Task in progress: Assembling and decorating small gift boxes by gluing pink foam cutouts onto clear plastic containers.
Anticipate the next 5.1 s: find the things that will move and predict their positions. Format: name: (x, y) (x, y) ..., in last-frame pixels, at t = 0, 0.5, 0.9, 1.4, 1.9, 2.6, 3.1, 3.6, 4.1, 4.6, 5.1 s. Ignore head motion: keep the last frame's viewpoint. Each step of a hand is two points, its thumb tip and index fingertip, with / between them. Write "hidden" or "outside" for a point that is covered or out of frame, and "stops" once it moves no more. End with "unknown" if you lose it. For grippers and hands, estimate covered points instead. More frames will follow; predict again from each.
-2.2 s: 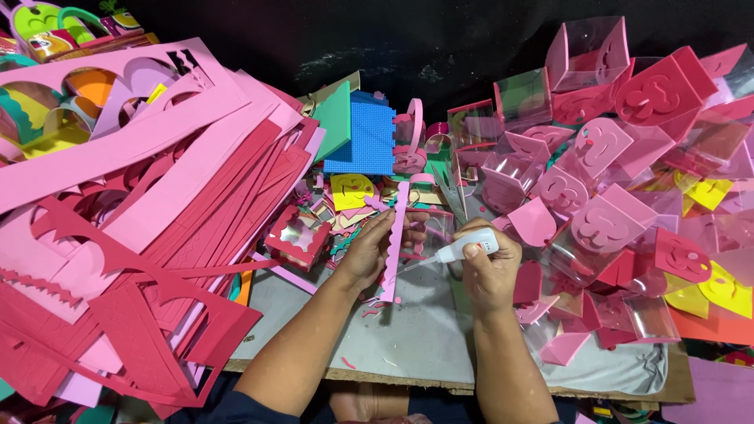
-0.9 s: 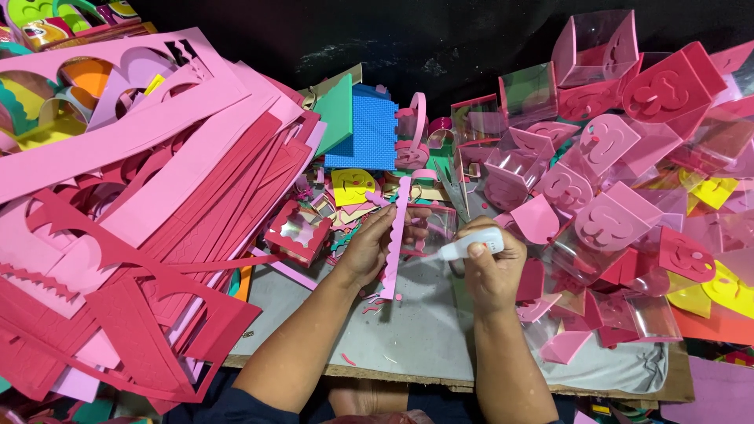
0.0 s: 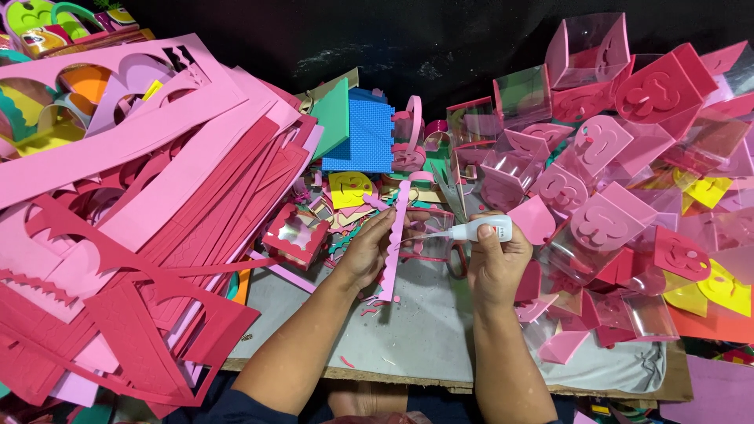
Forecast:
white glue bottle: (485, 228) (487, 227) (495, 224) (491, 224) (491, 224) (492, 224) (494, 223) (468, 208) (398, 237) (404, 236) (405, 244)
light pink scalloped foam strip: (396, 240) (396, 241) (397, 242) (401, 243) (399, 242) (398, 242) (396, 242) (347, 209) (343, 205) (346, 209) (380, 227)
clear plastic box with red foam ends: (424, 236) (424, 236) (425, 238) (427, 239) (427, 239) (425, 238) (424, 237) (373, 192) (366, 189) (375, 192) (416, 211)
left hand: (395, 209)/(409, 223) (396, 211)/(409, 226) (398, 210)/(410, 226) (400, 213)/(414, 226) (399, 212)/(413, 225) (398, 211)/(411, 225) (397, 208)/(410, 223) (337, 179)/(355, 186) (325, 181)/(344, 184) (330, 184)/(350, 187) (368, 200)/(384, 206)
right hand: (482, 225)/(481, 221) (483, 224)/(484, 220) (497, 221)/(495, 218) (493, 221)/(492, 218) (491, 220)/(490, 218) (489, 220)/(491, 217) (491, 218)/(493, 212) (466, 208)/(478, 201) (396, 234)/(408, 224) (402, 232)/(413, 222) (441, 208)/(434, 207)

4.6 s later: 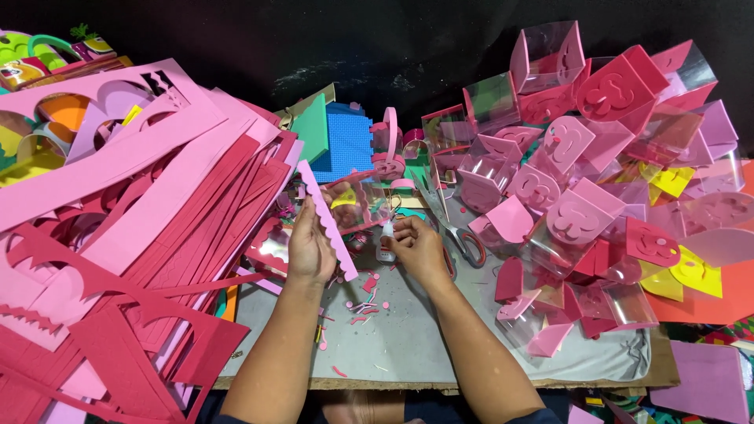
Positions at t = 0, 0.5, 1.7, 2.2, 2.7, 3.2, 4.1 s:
light pink scalloped foam strip: (328, 220) (362, 236) (383, 225) (455, 201) (464, 207) (453, 210) (471, 213)
clear plastic box with red foam ends: (355, 203) (396, 219) (391, 197) (385, 219) (374, 208) (373, 200) (386, 214)
left hand: (310, 197)/(330, 199) (349, 211)/(365, 216) (356, 213)/(369, 204) (364, 216)/(364, 208) (365, 221)/(348, 189) (383, 236)/(374, 204) (371, 230)/(365, 191)
right hand: (386, 240)/(396, 230) (421, 213)/(414, 214) (392, 244)/(402, 229) (473, 218)/(477, 210) (491, 208)/(487, 198) (476, 206)/(470, 200) (492, 207)/(490, 195)

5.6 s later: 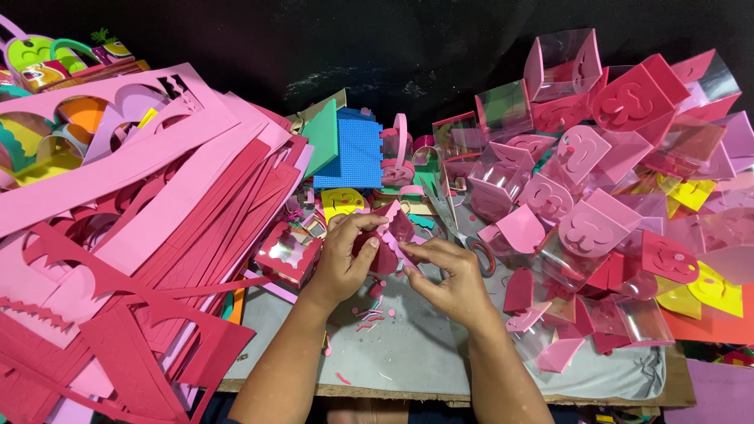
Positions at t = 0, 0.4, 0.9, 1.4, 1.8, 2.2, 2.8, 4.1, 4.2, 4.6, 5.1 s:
light pink scalloped foam strip: (395, 246) (402, 242) (485, 231) (465, 267) (455, 287) (448, 290) (445, 293) (437, 302) (437, 304) (431, 307) (437, 299)
clear plastic box with red foam ends: (383, 239) (379, 242) (382, 250) (382, 292) (383, 292) (384, 292) (385, 292) (386, 284) (385, 283) (379, 280) (383, 275)
left hand: (374, 241)/(387, 221) (367, 233)/(380, 217) (360, 232)/(366, 213) (381, 253)/(401, 237) (382, 253)/(401, 241) (388, 256)/(403, 243) (389, 257)/(403, 244) (388, 256)/(406, 243) (384, 256)/(404, 244) (376, 256)/(394, 250) (379, 258)/(394, 249)
right hand: (405, 267)/(400, 248) (411, 263)/(409, 241) (495, 234)/(509, 215) (472, 283)/(482, 271) (463, 303)/(467, 294) (460, 310)/(458, 297) (455, 312)/(454, 304) (448, 320)/(443, 319) (448, 322)/(442, 321) (439, 324)/(435, 331) (437, 268)/(424, 265)

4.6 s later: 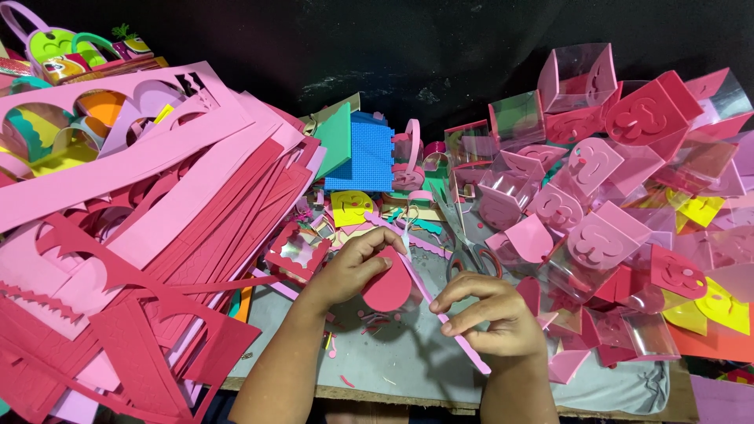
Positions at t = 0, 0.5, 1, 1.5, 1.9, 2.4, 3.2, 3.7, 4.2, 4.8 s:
light pink scalloped foam strip: (441, 311) (446, 303) (447, 303) (443, 302) (440, 297) (424, 264) (410, 247) (407, 241) (416, 226) (427, 206)
clear plastic box with red foam ends: (389, 281) (392, 277) (400, 283) (399, 282) (397, 276) (391, 264) (382, 248) (380, 244) (390, 238) (405, 230)
left hand: (386, 258)/(405, 252) (389, 260)/(404, 252) (401, 267)/(415, 259) (402, 268)/(416, 257) (398, 262)/(411, 252) (387, 247)/(400, 237) (371, 233)/(379, 222) (367, 230)/(370, 218) (374, 229)/(370, 214) (395, 232)/(383, 212)
right hand: (450, 327)/(446, 334) (447, 272)/(434, 269) (423, 282)/(420, 268) (415, 277)/(416, 268) (413, 270)/(418, 262) (410, 261)/(416, 255) (403, 254)/(414, 256) (402, 252)/(410, 256) (410, 245)/(417, 247) (430, 233)/(438, 229)

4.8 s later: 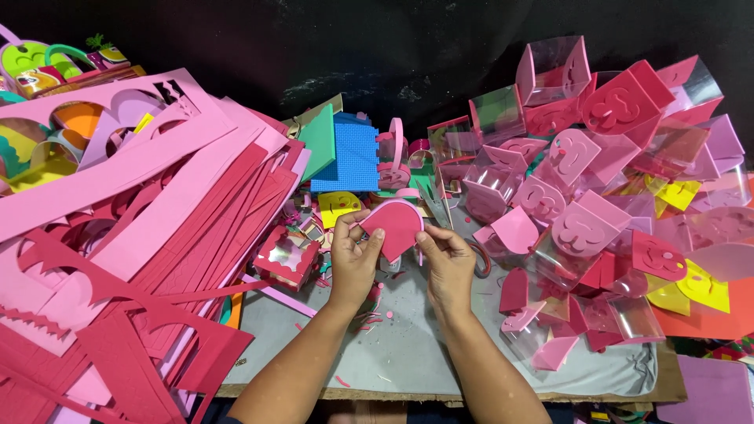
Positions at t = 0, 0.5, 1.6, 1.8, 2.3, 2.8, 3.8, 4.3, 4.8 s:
light pink scalloped foam strip: (412, 205) (401, 196) (398, 196) (405, 199) (414, 212) (430, 247) (438, 254) (434, 255) (372, 246)
clear plastic box with red foam ends: (391, 230) (388, 225) (381, 223) (382, 222) (387, 225) (402, 249) (414, 232) (416, 227) (392, 216)
left hand: (381, 232)/(369, 213) (381, 232)/(362, 215) (379, 231)/(351, 209) (401, 250)/(354, 204) (395, 263)/(365, 200) (396, 285)/(388, 215) (399, 260)/(385, 220) (389, 240)/(390, 215) (373, 237)/(363, 203)
right hand: (417, 232)/(425, 228) (414, 230)/(420, 225) (398, 244)/(404, 237) (396, 246)/(404, 241) (401, 249)/(419, 228) (423, 267)/(425, 225) (411, 270)/(437, 210) (411, 262)/(441, 209) (414, 253)/(410, 230)

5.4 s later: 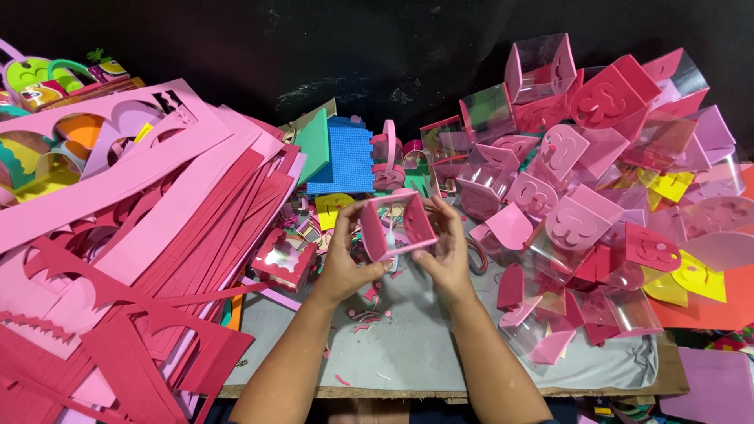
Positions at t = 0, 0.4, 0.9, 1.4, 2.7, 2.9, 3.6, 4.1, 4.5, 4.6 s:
light pink scalloped foam strip: (368, 239) (375, 235) (377, 237) (379, 238) (401, 278) (396, 286) (384, 222) (400, 220) (340, 185) (334, 173)
clear plastic box with red foam ends: (397, 225) (402, 232) (399, 227) (398, 225) (414, 242) (411, 250) (384, 228) (399, 222) (348, 207) (345, 202)
left hand: (389, 267)/(365, 206) (393, 273)/(378, 211) (388, 258)/(375, 212) (387, 248)/(372, 205) (407, 288)/(366, 217) (411, 297)/(368, 217) (376, 252)/(362, 207) (375, 231)/(376, 206) (320, 208)/(334, 205) (311, 206)/(326, 197)
right hand: (410, 250)/(434, 199) (405, 262)/(427, 205) (406, 251)/(425, 199) (415, 239)/(435, 197) (447, 259)/(416, 202) (446, 261)/(407, 210) (423, 232)/(396, 219) (439, 223)/(410, 207) (411, 234)/(412, 228) (406, 246)/(409, 237)

